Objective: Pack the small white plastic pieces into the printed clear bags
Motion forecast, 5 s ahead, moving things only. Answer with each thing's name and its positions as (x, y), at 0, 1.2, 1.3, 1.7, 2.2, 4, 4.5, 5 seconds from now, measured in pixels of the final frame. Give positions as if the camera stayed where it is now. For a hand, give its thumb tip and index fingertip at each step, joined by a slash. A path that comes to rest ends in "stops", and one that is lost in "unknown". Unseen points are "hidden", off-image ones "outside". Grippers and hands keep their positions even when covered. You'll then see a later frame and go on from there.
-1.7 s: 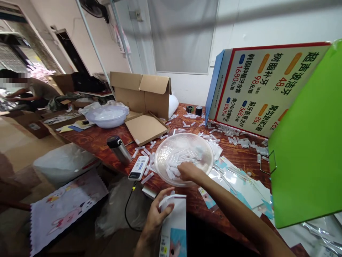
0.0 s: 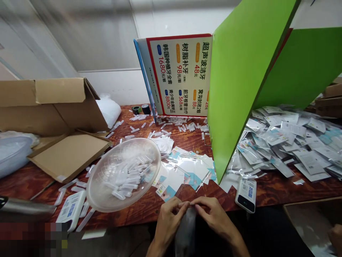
printed clear bag: hidden (184, 168) (184, 168) (182, 165) (184, 172) (184, 190) (177, 227) (176, 229)
small white plastic piece: hidden hidden hidden hidden hidden hidden (189, 183) (182, 189)
left hand: (189, 202)/(188, 212) (188, 157)/(188, 152) (185, 154)/(187, 152) (177, 160)/(181, 156) (166, 176)/(169, 168) (187, 187)/(185, 188) (181, 220)/(185, 209) (180, 223)/(183, 213)
right hand: (194, 206)/(190, 207) (281, 153)/(281, 156) (263, 163)/(259, 165) (189, 141)/(188, 143) (187, 128)/(188, 127) unknown

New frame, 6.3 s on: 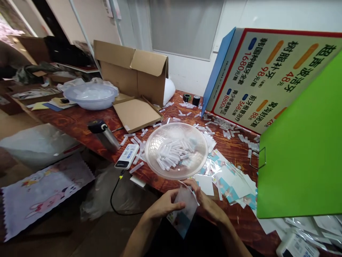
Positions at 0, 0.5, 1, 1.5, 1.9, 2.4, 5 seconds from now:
printed clear bag: (183, 211) (162, 204) (170, 196) (170, 196) (177, 202) (208, 224) hidden
small white plastic tube: hidden hidden hidden hidden (192, 167) (229, 205) hidden
left hand: (186, 206)/(191, 198) (165, 201)/(164, 187) (175, 189)/(171, 179) (173, 190)/(169, 183) (183, 195)/(180, 181) (222, 224)/(218, 208) (199, 187)/(199, 173)
right hand: (196, 190)/(181, 191) (167, 163)/(167, 160) (171, 167)/(173, 164) (176, 167)/(175, 166) (194, 164)/(192, 159) (236, 201)/(234, 199) unknown

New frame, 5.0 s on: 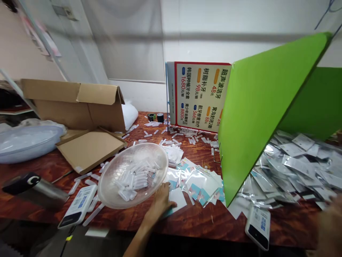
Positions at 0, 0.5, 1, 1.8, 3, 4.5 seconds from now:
printed clear bag: (173, 202) (162, 220) (160, 223) (173, 217) (172, 205) (181, 225)
left hand: (174, 202)/(172, 187) (162, 210)/(161, 210) (159, 217)/(154, 223) (173, 210)/(166, 215) (168, 195)/(170, 198) (184, 219)/(181, 211)

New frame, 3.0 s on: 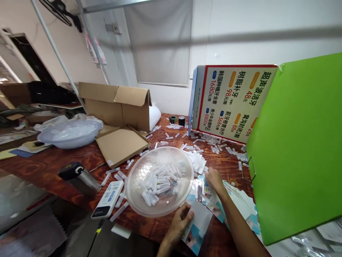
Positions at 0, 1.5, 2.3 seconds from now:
printed clear bag: (196, 224) (208, 254) (210, 256)
left hand: (192, 211)/(193, 213) (213, 247)/(206, 234) (212, 235)/(206, 235)
right hand: (206, 172)/(206, 172) (223, 219)/(219, 216) (232, 239)/(222, 228)

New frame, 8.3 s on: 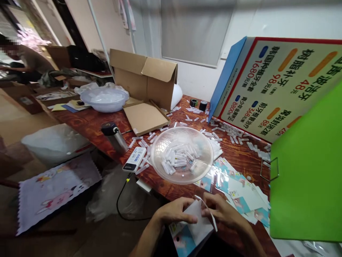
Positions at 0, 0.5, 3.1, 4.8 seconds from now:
printed clear bag: (191, 230) (173, 210) hidden hidden
left hand: (198, 225)/(202, 218) (175, 199)/(176, 188) (221, 196)/(218, 202) (206, 181)/(204, 183)
right hand: (201, 214)/(203, 215) (180, 167)/(178, 166) unknown

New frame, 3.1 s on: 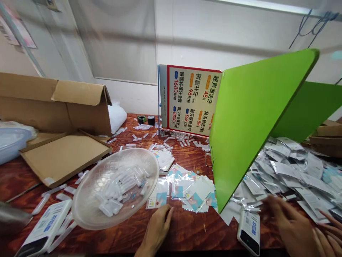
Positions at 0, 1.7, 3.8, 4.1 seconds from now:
printed clear bag: (159, 194) (160, 199) outside outside
left hand: (173, 208)/(173, 216) (158, 201)/(160, 203) (144, 233)/(155, 234) (115, 238)/(137, 232)

